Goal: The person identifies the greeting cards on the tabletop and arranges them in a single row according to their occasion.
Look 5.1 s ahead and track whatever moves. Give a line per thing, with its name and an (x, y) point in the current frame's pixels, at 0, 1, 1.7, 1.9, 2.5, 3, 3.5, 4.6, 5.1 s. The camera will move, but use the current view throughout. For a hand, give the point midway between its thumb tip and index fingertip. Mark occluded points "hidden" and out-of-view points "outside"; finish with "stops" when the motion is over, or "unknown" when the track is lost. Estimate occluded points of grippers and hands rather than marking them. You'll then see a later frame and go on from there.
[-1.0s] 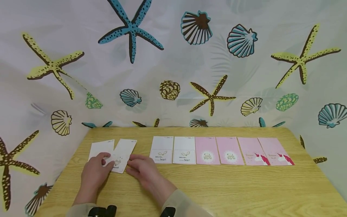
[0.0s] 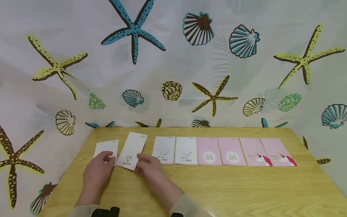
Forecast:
white greeting card with gold diamond design: (132, 151) (142, 144) (140, 147) stops
left hand: (111, 151) (124, 145) (125, 149) (125, 149) (126, 150) (126, 150) (124, 148) (91, 152) (91, 155)
right hand: (131, 155) (144, 146) (141, 148) (140, 149) (140, 149) (138, 150) (138, 151) (120, 155) (115, 158)

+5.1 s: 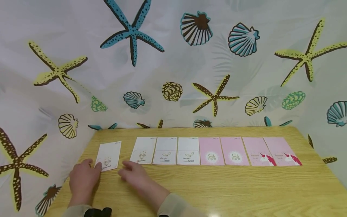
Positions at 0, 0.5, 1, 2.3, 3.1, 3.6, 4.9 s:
left hand: (93, 157) (96, 158) (98, 159) (100, 162) (99, 161) (99, 162) (99, 159)

